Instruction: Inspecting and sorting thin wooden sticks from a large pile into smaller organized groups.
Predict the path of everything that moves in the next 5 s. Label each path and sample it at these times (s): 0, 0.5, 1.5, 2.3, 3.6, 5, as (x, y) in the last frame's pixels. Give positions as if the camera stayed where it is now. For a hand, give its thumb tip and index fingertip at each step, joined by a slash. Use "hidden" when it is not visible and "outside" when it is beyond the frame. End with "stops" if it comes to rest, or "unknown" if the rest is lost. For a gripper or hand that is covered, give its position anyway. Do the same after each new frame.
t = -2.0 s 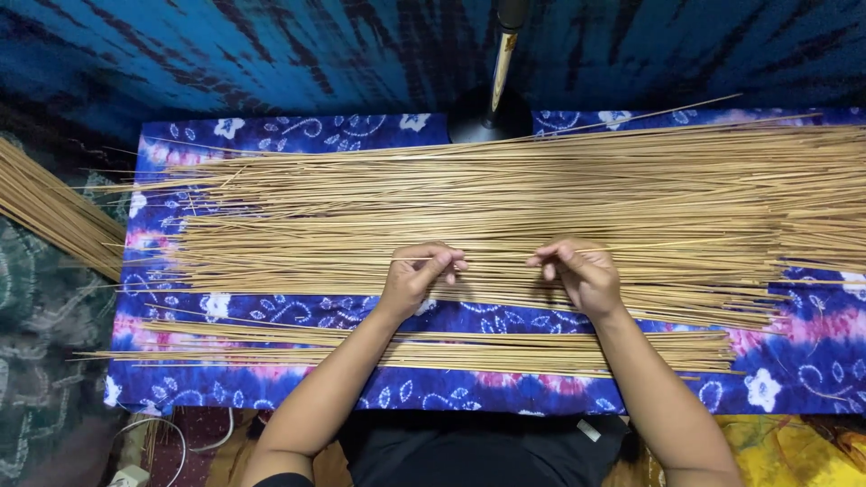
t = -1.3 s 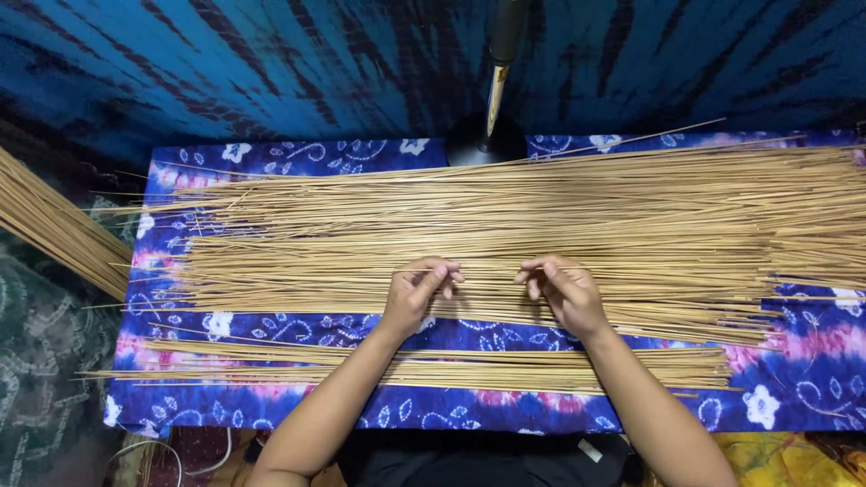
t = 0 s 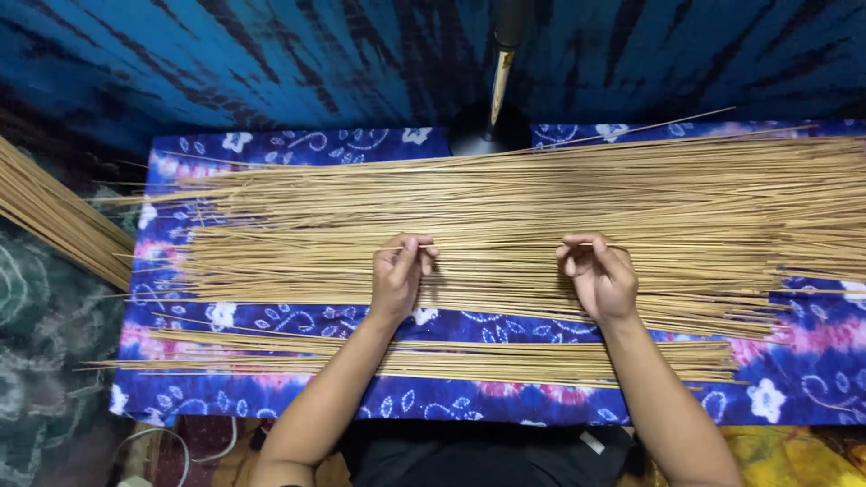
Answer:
thin wooden stick: (490, 245) (495, 253) (490, 262) (496, 261) (489, 267) (491, 259)
left hand: (411, 239)/(431, 237) (432, 250)/(450, 250) (431, 253)/(464, 254) (444, 257)/(463, 258) (453, 267)/(463, 263) (441, 256)/(455, 256)
right hand: (599, 241)/(568, 237) (577, 248)/(551, 243) (555, 257)/(531, 255) (564, 256)/(541, 257) (549, 263)/(529, 261) (575, 250)/(549, 249)

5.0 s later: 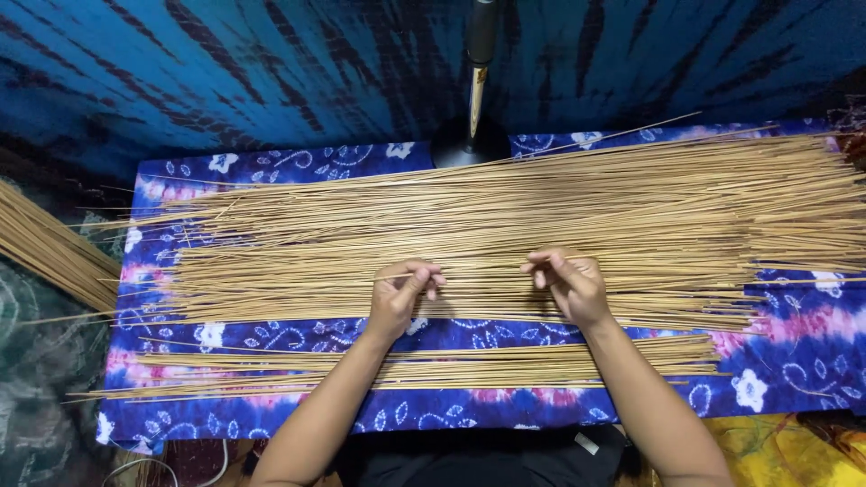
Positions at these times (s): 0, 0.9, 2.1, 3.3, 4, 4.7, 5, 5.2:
thin wooden stick: (476, 268) (482, 271) (478, 257) (470, 249) (475, 248) (474, 253) (475, 259) (481, 254)
left hand: (427, 267)/(441, 267) (428, 268)/(444, 268) (389, 258)/(421, 257) (373, 245)/(391, 244) (384, 250)/(399, 249) (387, 252)/(403, 249) (404, 257)/(423, 256) (395, 256)/(414, 252)
right hand: (557, 256)/(532, 256) (545, 259)/(523, 265) (578, 247)/(552, 246) (570, 246)/(556, 239) (586, 243)/(576, 236) (563, 252)/(551, 245) (556, 254)/(538, 251) (592, 238)/(578, 236)

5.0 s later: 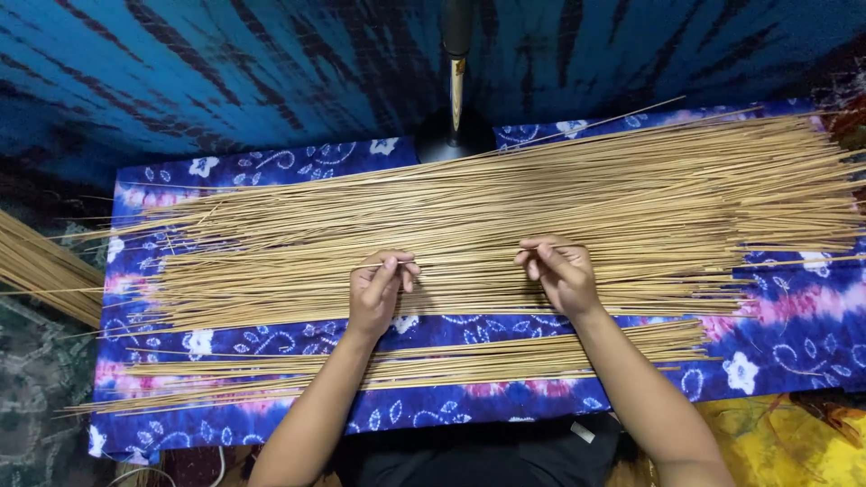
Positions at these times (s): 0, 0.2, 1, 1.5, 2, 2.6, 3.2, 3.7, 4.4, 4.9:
thin wooden stick: (463, 256) (468, 250) (461, 261) (463, 264) (463, 257) (460, 254) (475, 329) (484, 341) (481, 334) (487, 331)
left hand: (391, 258)/(410, 256) (381, 257)/(401, 251) (396, 262)/(406, 261) (416, 272)/(421, 268) (397, 262)/(409, 262) (383, 258)/(398, 260) (418, 330)/(432, 333) (410, 346)/(426, 345) (430, 339)/(446, 340) (414, 339)/(429, 339)
right hand: (543, 247)/(525, 244) (579, 229)/(565, 227) (552, 244)/(531, 245) (540, 250)/(520, 249) (560, 240)/(538, 240) (577, 238)/(551, 238) (584, 306)/(558, 314) (612, 314)/(589, 324) (560, 323)/(541, 324) (575, 322)/(558, 325)

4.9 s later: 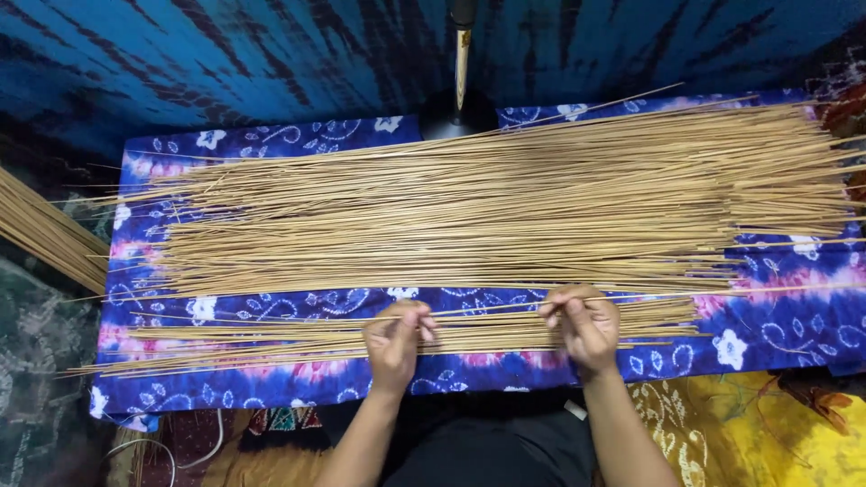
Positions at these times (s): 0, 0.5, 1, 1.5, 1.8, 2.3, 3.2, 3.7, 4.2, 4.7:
thin wooden stick: (484, 307) (480, 315) (464, 314) (450, 311) (438, 303) (425, 315) (425, 308) hidden hidden hidden
left hand: (413, 313)/(427, 313) (435, 315)/(449, 318) (436, 307)/(453, 314) (440, 303)/(460, 312) (411, 298)/(433, 304) (388, 311)/(411, 315) (438, 316)/(443, 308) (451, 272)/(448, 265) (444, 259)/(445, 254) (406, 242)/(426, 232)
right hand: (571, 301)/(554, 304) (561, 307)/(544, 308) (575, 311)/(555, 309) (582, 313)/(559, 311) (628, 291)/(590, 292) (557, 325)/(556, 306) (583, 305)/(584, 303) (528, 269)/(527, 257) (535, 253)/(534, 248) (533, 272)/(531, 269)

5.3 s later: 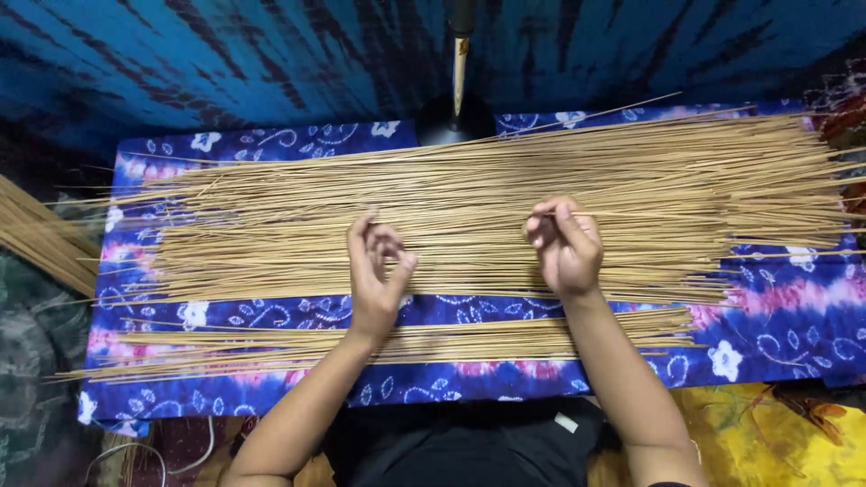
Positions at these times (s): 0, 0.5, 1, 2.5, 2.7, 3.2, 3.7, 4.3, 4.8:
thin wooden stick: (467, 219) (460, 232) (455, 237) (459, 232) (454, 242) (452, 236) (455, 237) (445, 236) (418, 254)
left hand: (417, 254)/(378, 214) (407, 226)/(429, 239) (403, 226)/(426, 233) (398, 226)/(416, 229) (414, 234)/(428, 237) (398, 233)/(418, 236) (402, 236)/(422, 240) (381, 230)/(398, 234) (384, 243)/(425, 245)
right hand: (563, 203)/(540, 208) (518, 222)/(499, 231) (515, 231)/(490, 233) (536, 216)/(506, 220) (504, 233)/(484, 236) (522, 224)/(503, 226) (527, 220)/(504, 225) (522, 229)/(497, 229) (505, 240)/(485, 242)

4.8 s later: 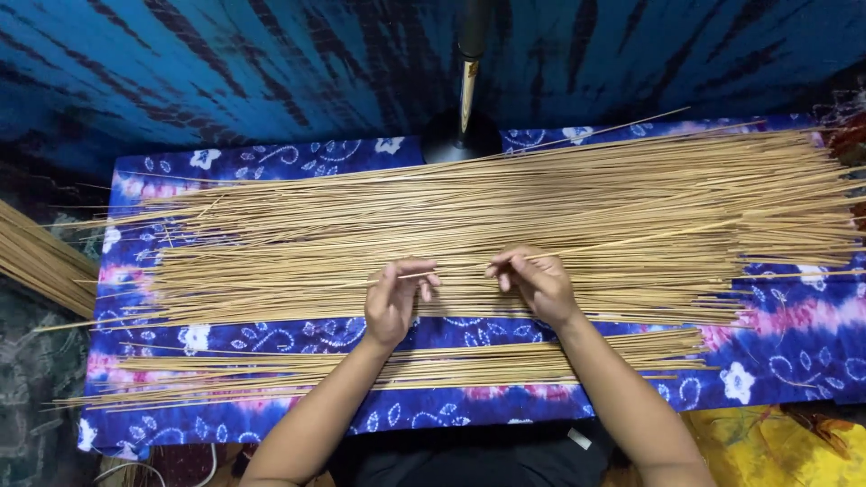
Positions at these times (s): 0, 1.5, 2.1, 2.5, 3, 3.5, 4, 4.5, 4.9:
thin wooden stick: (426, 273) (428, 260) (411, 268) (390, 272) (372, 278) (356, 320) (332, 422) (364, 381) (384, 368)
left hand: (391, 263)/(433, 264) (379, 251)/(407, 258) (403, 260)/(423, 263) (407, 263)/(424, 263) (417, 267)/(436, 267) (428, 306)/(455, 304) (478, 390)/(501, 385) (416, 374)/(434, 363) (471, 397)/(470, 351)
right hand: (516, 258)/(494, 260) (540, 244)/(515, 251) (533, 251)/(510, 253) (541, 247)/(521, 251) (544, 254)/(521, 258) (578, 295)/(551, 292) (551, 402)/(546, 391) (594, 366)/(586, 366) (562, 356)/(559, 354)

